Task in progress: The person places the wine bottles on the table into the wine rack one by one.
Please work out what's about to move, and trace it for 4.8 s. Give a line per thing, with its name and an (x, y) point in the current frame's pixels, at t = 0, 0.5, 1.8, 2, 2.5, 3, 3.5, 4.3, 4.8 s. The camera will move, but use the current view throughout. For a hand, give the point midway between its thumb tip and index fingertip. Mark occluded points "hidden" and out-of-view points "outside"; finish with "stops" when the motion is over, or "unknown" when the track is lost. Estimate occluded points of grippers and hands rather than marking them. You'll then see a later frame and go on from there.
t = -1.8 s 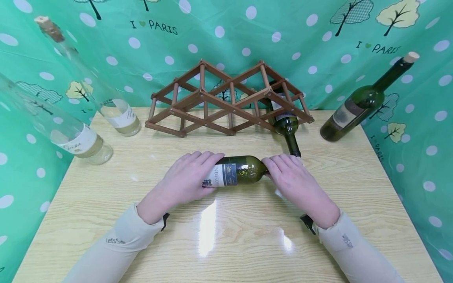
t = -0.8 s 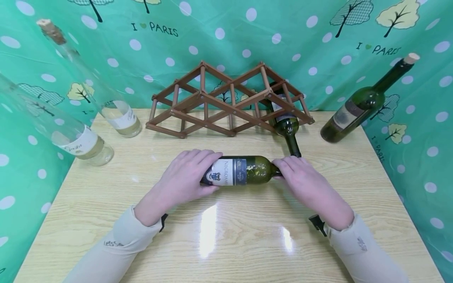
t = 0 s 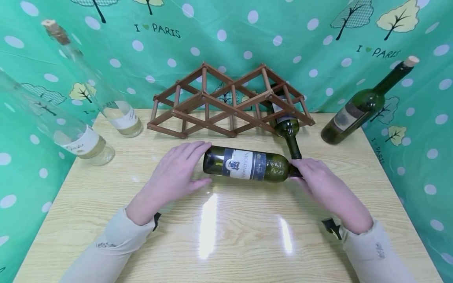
green wine bottle with blue and white label: (263, 167) (273, 162) (294, 151) (297, 149) (301, 143) (302, 140) (299, 141) (285, 139) (277, 131)
left hand: (207, 163) (200, 162) (192, 170) stops
right hand: (290, 171) (299, 171) (320, 168) (322, 166) (324, 163) (324, 162) (321, 166) (305, 164) (290, 163)

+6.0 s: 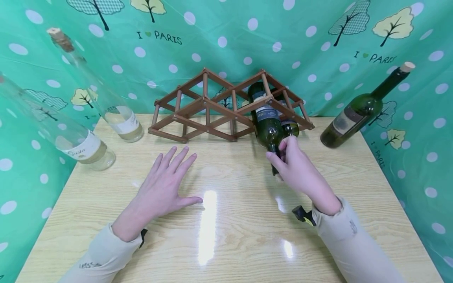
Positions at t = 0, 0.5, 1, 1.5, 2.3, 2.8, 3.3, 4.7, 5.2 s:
green wine bottle with blue and white label: (268, 123) (267, 119) (266, 117) (265, 115) (263, 112) stops
right hand: (273, 152) (271, 145) (270, 141) (269, 136) (267, 130) (265, 129) (267, 129) (340, 118) (360, 116)

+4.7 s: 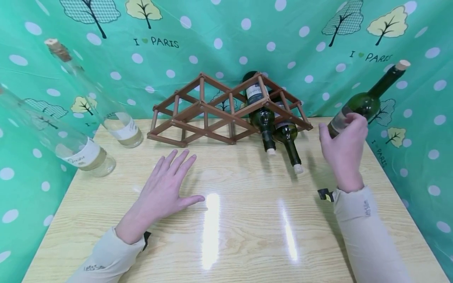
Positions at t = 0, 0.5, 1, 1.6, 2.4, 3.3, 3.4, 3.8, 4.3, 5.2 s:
green wine bottle with purple-edged label: (355, 112) (355, 112) (354, 114) (355, 114) (358, 106) (347, 100) (343, 101) (335, 104) (317, 111) (284, 135)
right hand: (337, 117) (357, 115) (354, 117) (350, 118) (350, 112) (340, 111) (338, 112) (333, 115) (322, 123) (301, 144)

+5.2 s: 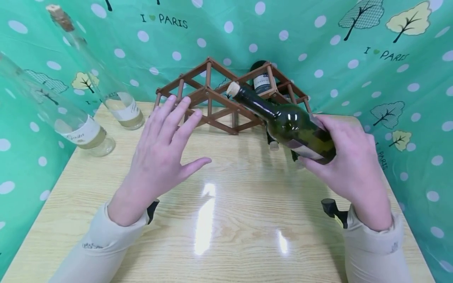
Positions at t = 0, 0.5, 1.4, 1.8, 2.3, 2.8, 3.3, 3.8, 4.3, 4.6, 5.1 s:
green wine bottle with purple-edged label: (293, 128) (275, 140) (249, 158) (244, 164) (240, 169) (230, 173) (220, 175) (209, 172) (201, 162) (201, 158) (207, 157)
left hand: (202, 139) (212, 147) (223, 158) (223, 162) (213, 165) (200, 172) (188, 176) (173, 177) (169, 175) (172, 174) (180, 176)
right hand: (307, 140) (293, 150) (271, 163) (265, 169) (261, 174) (259, 180) (260, 180) (266, 172) (271, 168) (274, 168) (279, 163)

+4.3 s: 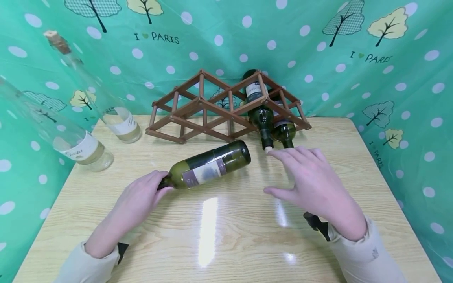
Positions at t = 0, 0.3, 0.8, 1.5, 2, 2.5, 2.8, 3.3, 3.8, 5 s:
green wine bottle with purple-edged label: (198, 170) (198, 166) (204, 164) (207, 162) (210, 162) (217, 163) (221, 163) (227, 162) (230, 155) (232, 138)
left hand: (167, 184) (170, 183) (178, 185) (185, 188) (192, 193) (203, 197) (211, 199) (223, 197) (231, 190) (235, 169)
right hand: (265, 172) (268, 171) (273, 167) (297, 146) (311, 136) (317, 134) stops

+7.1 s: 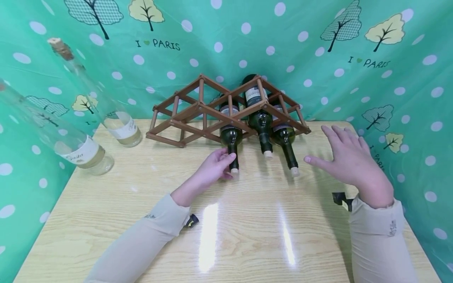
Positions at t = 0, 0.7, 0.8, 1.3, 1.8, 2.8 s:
left hand: (231, 153) (220, 154) (218, 154) (201, 150) (169, 141) (67, 135)

